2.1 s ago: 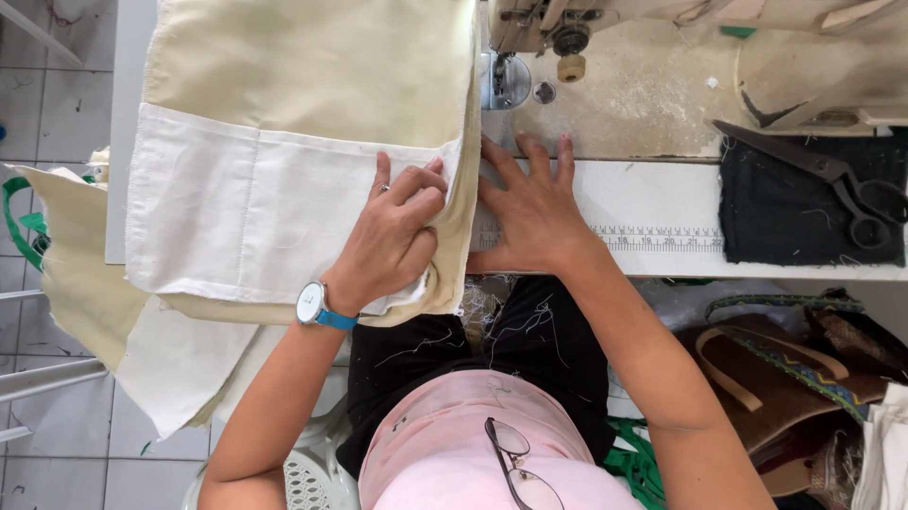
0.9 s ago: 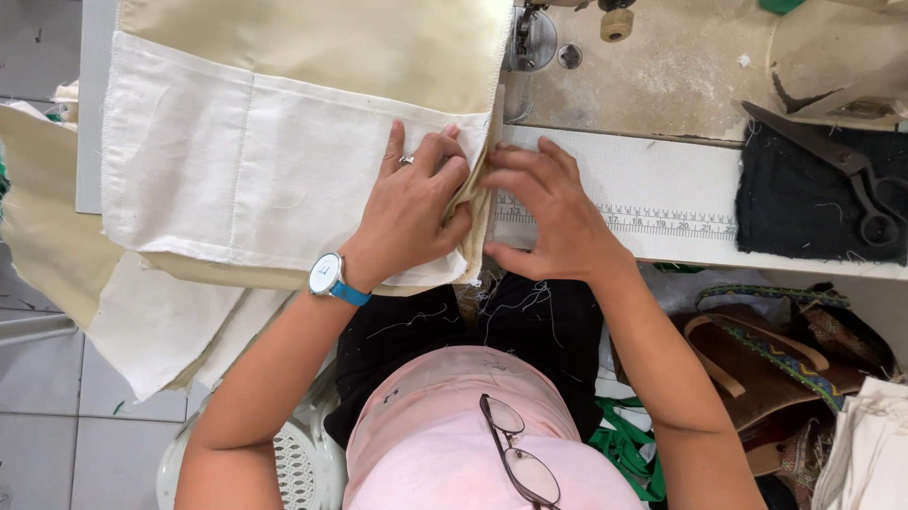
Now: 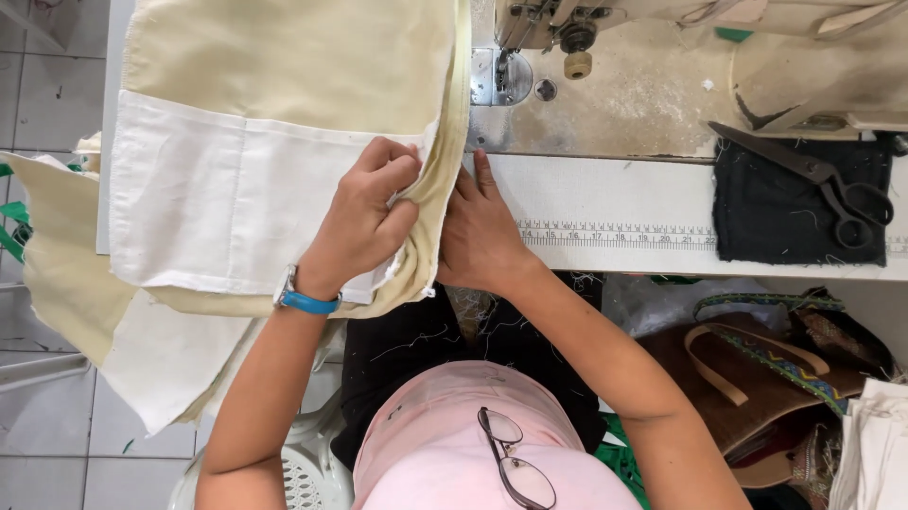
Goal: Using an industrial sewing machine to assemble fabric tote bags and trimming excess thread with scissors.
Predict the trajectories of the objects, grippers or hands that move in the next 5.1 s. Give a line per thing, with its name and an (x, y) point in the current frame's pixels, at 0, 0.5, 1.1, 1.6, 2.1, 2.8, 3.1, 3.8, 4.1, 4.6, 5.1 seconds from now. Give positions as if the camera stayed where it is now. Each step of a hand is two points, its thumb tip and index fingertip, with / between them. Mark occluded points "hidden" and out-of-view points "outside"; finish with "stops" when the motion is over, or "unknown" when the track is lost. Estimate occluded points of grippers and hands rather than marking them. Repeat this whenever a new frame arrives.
cream tote bag with white pockets and green handles: (291, 113) (285, 121) (287, 117) (284, 116) (292, 118) (277, 141) (277, 142) (276, 117) (278, 111) (324, 70) (323, 79)
left hand: (401, 202)/(411, 195) (418, 223)/(412, 206) (181, 109)/(151, 105) (128, 114)/(103, 112) (339, 169)/(326, 135) (441, 271)/(452, 244) (440, 284)/(453, 237) (453, 189)/(433, 178) (443, 191)/(446, 141) (482, 162)/(494, 102) (483, 153)/(488, 80)
right hand: (401, 248)/(404, 176) (420, 254)/(439, 205) (422, 265)/(443, 201) (421, 262)/(443, 200) (437, 260)/(447, 204) (473, 220)/(456, 211) (468, 220)/(457, 206) (448, 245)/(454, 206) (450, 245)/(455, 202) (489, 209)/(496, 164) (493, 202)/(497, 158)

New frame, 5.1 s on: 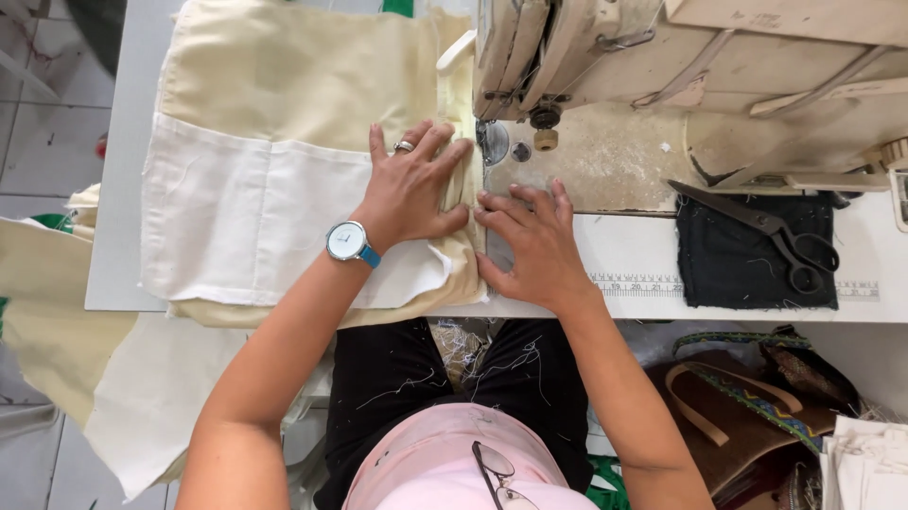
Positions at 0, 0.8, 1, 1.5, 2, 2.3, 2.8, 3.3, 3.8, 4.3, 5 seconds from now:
cream tote bag with white pockets and green handles: (315, 149) (315, 138) (324, 134) (322, 120) (320, 134) (316, 136) (323, 133) (317, 122) (321, 112) (312, 62) (317, 22)
left hand: (463, 211)/(467, 146) (468, 194)/(471, 123) (469, 194)/(472, 122) (468, 181)/(468, 113) (470, 198)/(471, 123) (469, 200)/(482, 150) (453, 292)/(468, 259) (448, 291)/(461, 268) (460, 264)/(466, 249) (463, 215)/(457, 203) (458, 161)/(452, 144)
right hand: (473, 256)/(476, 217) (487, 239)/(485, 205) (667, 193)/(673, 185) (811, 193)/(804, 182) (804, 198)/(818, 175) (798, 225)/(829, 199) (504, 294)/(499, 272) (488, 294)/(480, 267) (508, 276)/(505, 249) (800, 181)/(809, 167) (804, 194)/(791, 184)

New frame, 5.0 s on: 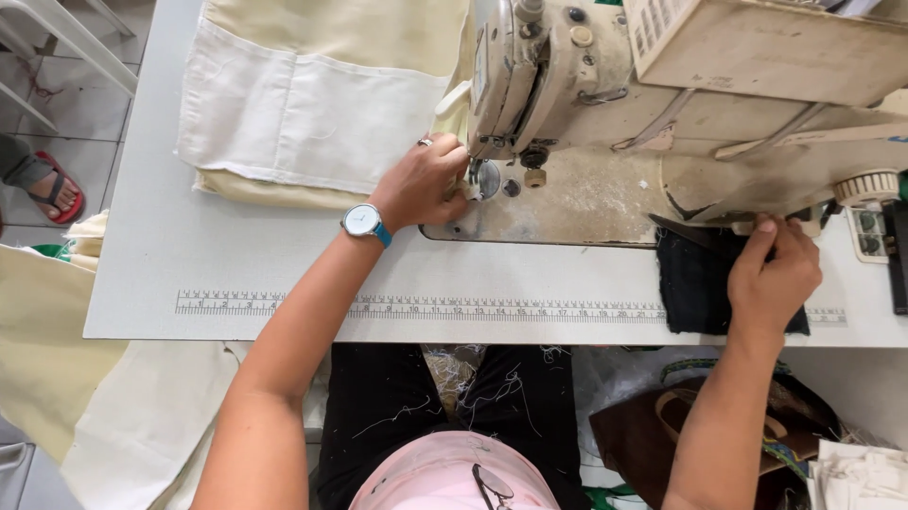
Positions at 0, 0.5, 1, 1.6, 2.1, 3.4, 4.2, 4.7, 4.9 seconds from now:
cream tote bag with white pockets and green handles: (329, 68) (320, 69) (279, 58) (197, 162) (196, 159) (137, 177) (157, 281) (176, 281) (167, 284)
large black scissors: (717, 244) (717, 244) (717, 244) (741, 265) (677, 297) (710, 278) (706, 271) (698, 274) (698, 280)
left hand: (455, 193)/(450, 177) (456, 195)/(453, 177) (426, 164)/(422, 146) (384, 225)/(370, 212) (378, 225)/(368, 209) (200, 252)/(201, 232) (298, 333)/(276, 360) (351, 271)/(331, 260) (317, 273)/(319, 264)

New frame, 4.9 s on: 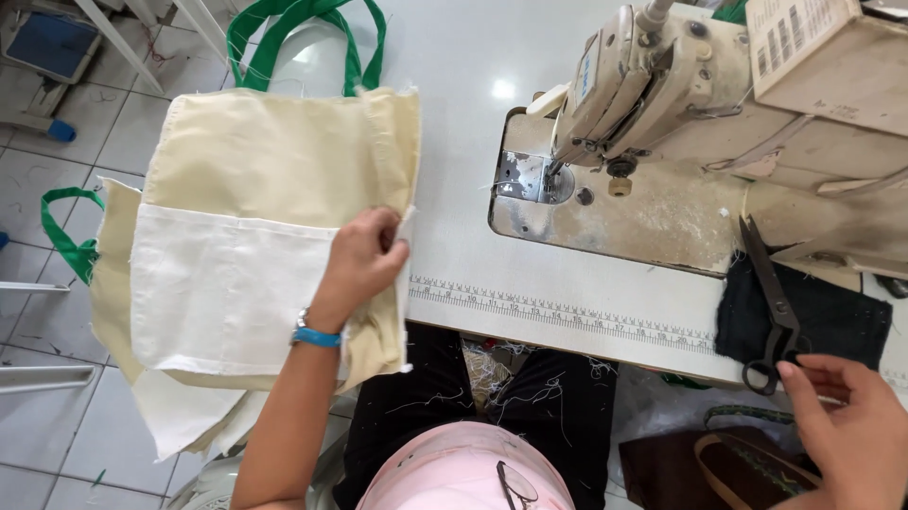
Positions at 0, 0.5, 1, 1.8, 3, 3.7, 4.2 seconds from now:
cream tote bag with white pockets and green handles: (272, 229) (280, 227) (284, 224) (278, 230) (305, 257) (310, 259) (319, 263)
large black scissors: (780, 312) (780, 312) (782, 309) (778, 312) (780, 320) (781, 324) (529, 397)
left hand: (399, 243)/(401, 235) (406, 206)/(400, 216) (367, 214)/(377, 234) (391, 163)/(395, 163) (449, 264)/(444, 245) (463, 253)/(445, 265) (448, 253)/(441, 271)
right hand: (781, 363)/(804, 356) (619, 336)/(621, 321) (766, 362)/(795, 350) (761, 372)/(782, 360) (748, 366)/(786, 372) (757, 375)/(791, 375) (562, 469)/(550, 458)

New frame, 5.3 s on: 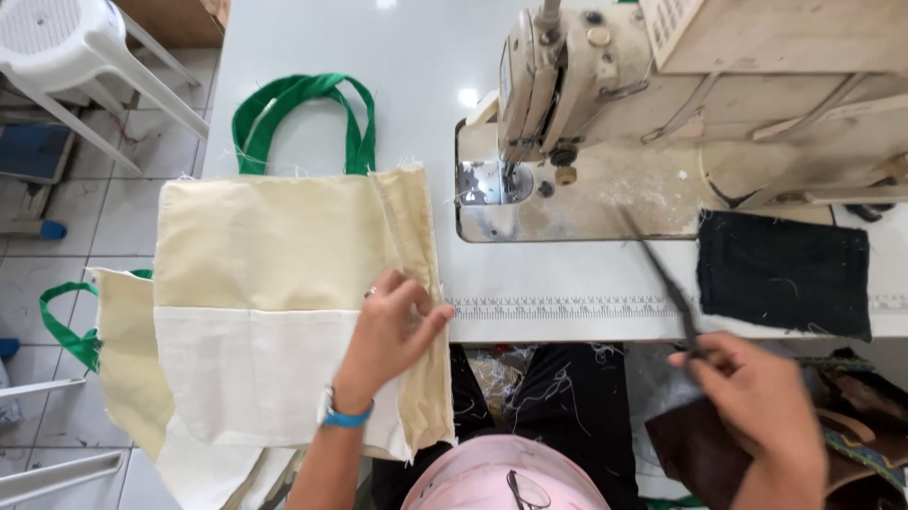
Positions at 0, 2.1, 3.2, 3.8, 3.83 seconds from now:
cream tote bag with white pockets and green handles: (295, 312) (295, 252) (347, 253) (338, 254) (339, 257)
large black scissors: (681, 305) (763, 233) stops
left hand: (452, 312)/(425, 318) (398, 235)/(385, 246) (452, 257)/(437, 258) (417, 258)/(427, 231) (419, 256)/(428, 230)
right hand: (680, 363)/(688, 351) outside (504, 279)/(502, 280) (454, 249)/(450, 230) (453, 250)/(450, 230)

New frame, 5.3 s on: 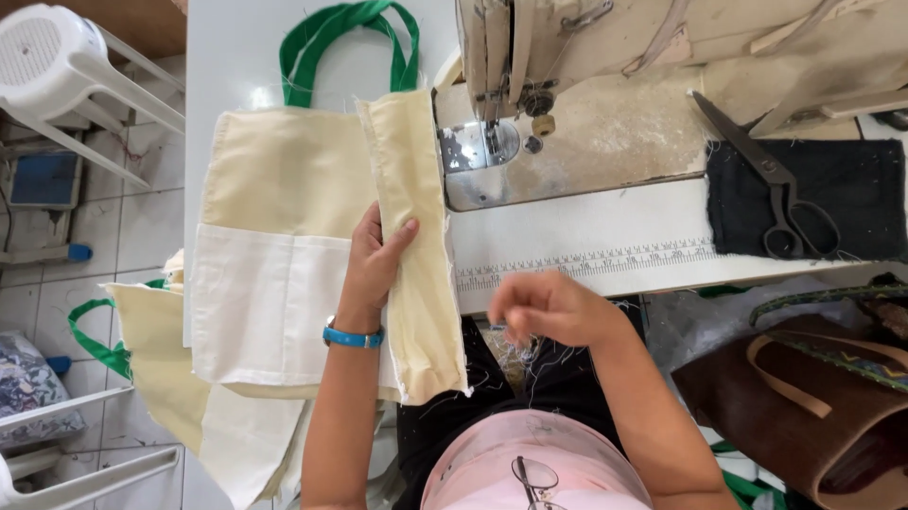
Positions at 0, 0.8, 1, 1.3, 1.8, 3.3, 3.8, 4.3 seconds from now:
right hand: (509, 311)/(497, 317) (521, 329)/(546, 337) (532, 400)/(586, 394) unknown

